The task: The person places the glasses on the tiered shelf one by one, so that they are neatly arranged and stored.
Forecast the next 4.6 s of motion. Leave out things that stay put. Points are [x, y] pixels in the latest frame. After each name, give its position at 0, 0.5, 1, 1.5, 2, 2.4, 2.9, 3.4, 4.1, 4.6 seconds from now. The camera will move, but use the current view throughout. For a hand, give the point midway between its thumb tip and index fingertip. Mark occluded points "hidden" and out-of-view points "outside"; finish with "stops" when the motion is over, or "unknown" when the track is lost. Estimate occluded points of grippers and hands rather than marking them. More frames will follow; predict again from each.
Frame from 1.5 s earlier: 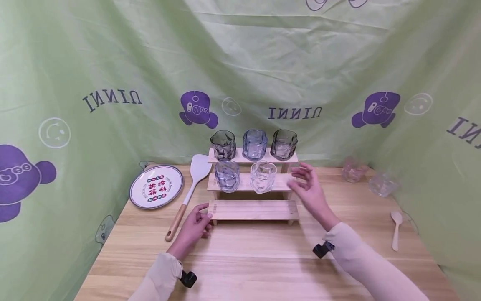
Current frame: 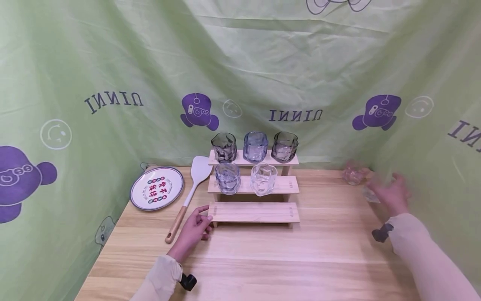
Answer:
clear textured glass: [375, 191] [356, 196] [348, 201] [345, 202] [345, 202] [342, 201] [313, 180] [292, 178] [289, 178] [287, 178]
right hand: [385, 178] [357, 184] [350, 191] [346, 195] [346, 196] [342, 194] [312, 174] [291, 172] stops

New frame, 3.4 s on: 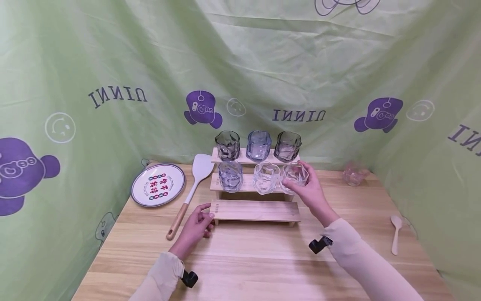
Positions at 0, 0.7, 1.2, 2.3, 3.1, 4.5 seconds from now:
pink textured glass: [356, 173] [356, 173] [356, 173] [357, 174] [352, 179] [341, 187]
right hand: [293, 172] [293, 174] [296, 174] [366, 170] [357, 174] [346, 180]

